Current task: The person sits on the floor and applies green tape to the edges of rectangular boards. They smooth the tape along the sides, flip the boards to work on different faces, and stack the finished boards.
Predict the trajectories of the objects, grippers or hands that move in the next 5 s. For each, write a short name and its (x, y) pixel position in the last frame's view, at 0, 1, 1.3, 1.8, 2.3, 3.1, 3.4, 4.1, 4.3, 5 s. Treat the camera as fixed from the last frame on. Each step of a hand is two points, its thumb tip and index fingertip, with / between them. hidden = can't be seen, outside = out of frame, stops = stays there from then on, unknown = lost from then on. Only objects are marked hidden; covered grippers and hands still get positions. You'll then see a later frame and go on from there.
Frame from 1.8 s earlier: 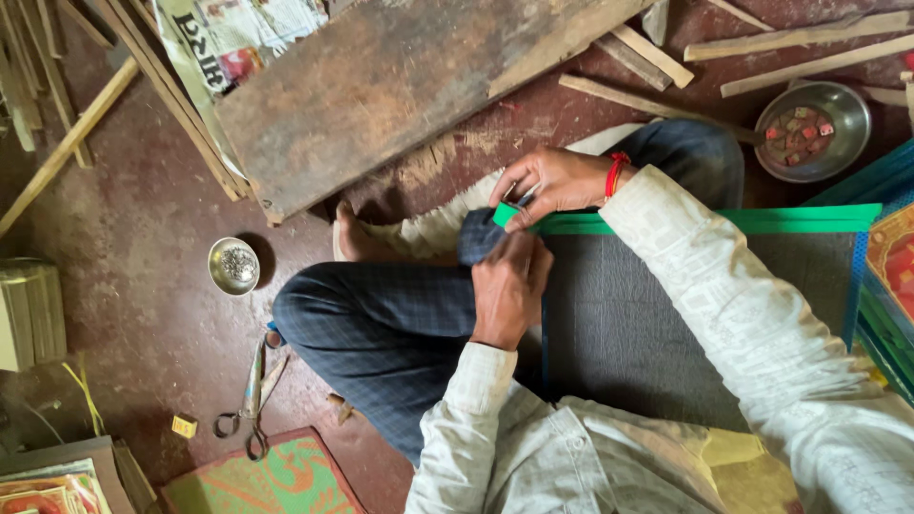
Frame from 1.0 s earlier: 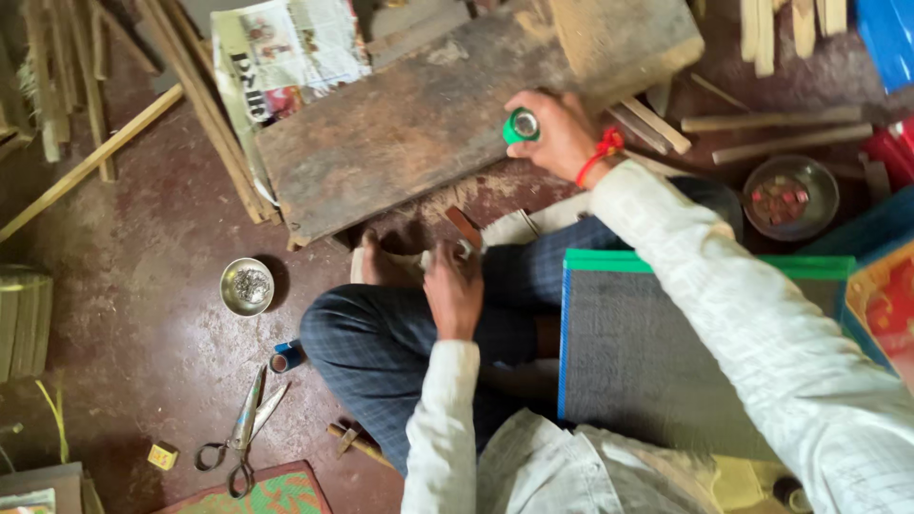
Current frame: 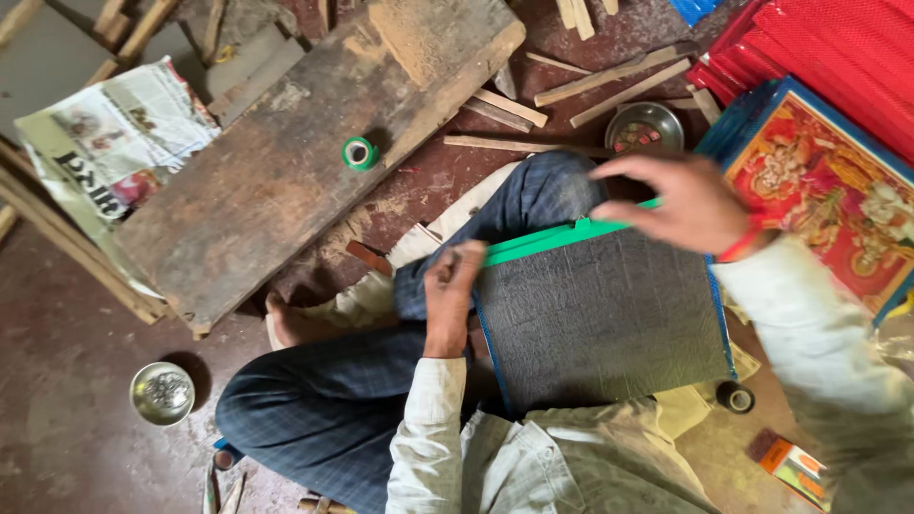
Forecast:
dark rectangular board with taped edges: (603, 314) (616, 366) (609, 365) (607, 356) (612, 368) (573, 342) (572, 362) (579, 364) (583, 362) (588, 365)
left hand: (469, 248)/(478, 250) (495, 341)/(488, 323) (471, 349)/(480, 335) (487, 353)/(487, 327) (483, 372)/(476, 352) (420, 353)/(412, 335) (452, 358)/(438, 331) (562, 326)/(548, 312) (560, 329)/(573, 308) (595, 340)/(603, 318)
right hand: (605, 221)/(600, 181) (588, 326)/(572, 297) (586, 331)/(573, 320) (577, 314)/(570, 315) (576, 330)/(559, 326) (701, 263)/(660, 222) (683, 307)/(666, 286) (681, 318)/(689, 259) (694, 315)/(704, 246) (668, 322)/(646, 294)

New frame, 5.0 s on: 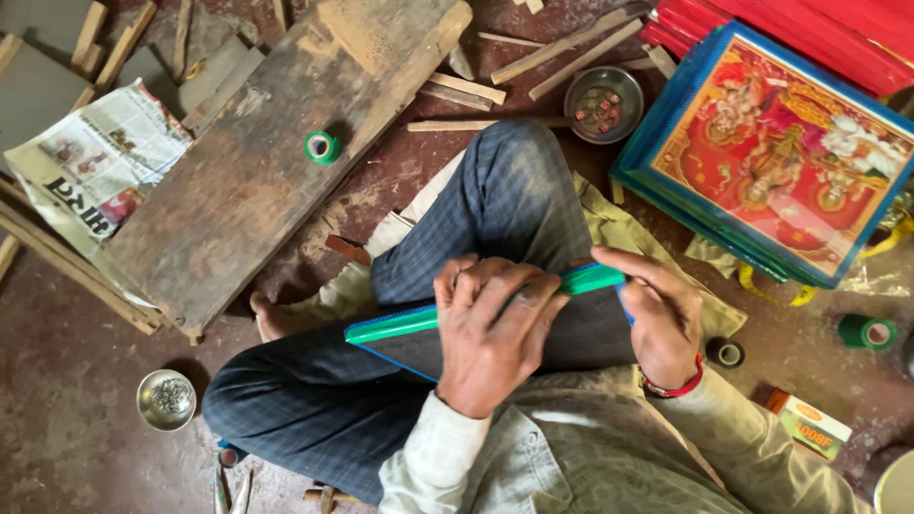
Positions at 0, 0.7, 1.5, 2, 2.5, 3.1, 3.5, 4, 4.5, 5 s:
dark rectangular board with taped edges: (550, 328) (460, 360) (473, 312) (488, 231) (526, 255) (548, 286) (519, 284) stops
small green tape roll: (321, 147) (321, 147) (321, 147) (321, 147) (321, 147) (321, 147) (313, 155) (383, 242) (420, 263) (421, 290)
left hand: (553, 302)/(554, 278) (570, 326)/(582, 292) (422, 258)/(419, 235) (391, 254)/(376, 236) (390, 274)/(369, 248) (385, 303)/(377, 291) (320, 176)/(311, 147) (415, 273)/(402, 250) (442, 291)/(432, 268) (459, 301)/(445, 283)
right hand: (626, 278)/(603, 254) (611, 271)/(599, 267) (584, 283)/(576, 253) (584, 256)/(587, 219) (649, 261)/(650, 243) (615, 168)/(609, 171) (577, 165)/(591, 138) (421, 252)/(403, 186) (460, 263)/(446, 201) (552, 220)/(579, 168)

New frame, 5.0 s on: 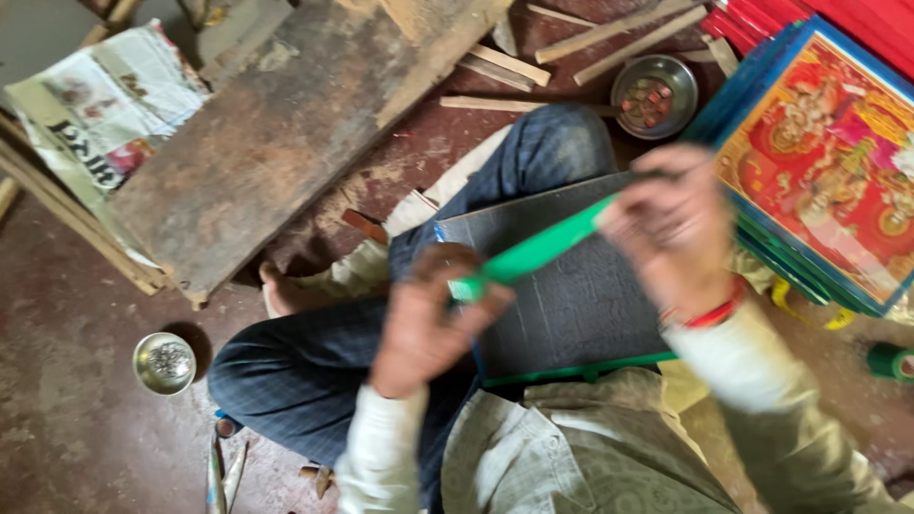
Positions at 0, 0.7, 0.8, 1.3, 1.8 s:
dark rectangular board with taped edges: (564, 286) (588, 262) stops
small green tape roll: (466, 287) (417, 220) (419, 219) stops
left hand: (499, 298)/(484, 277) (430, 221)/(428, 225) (433, 220)/(430, 220) stops
right hand: (605, 221)/(644, 167) (697, 149)/(770, 101) (697, 150)/(768, 102) (699, 151)/(767, 104) (729, 141)/(802, 91)

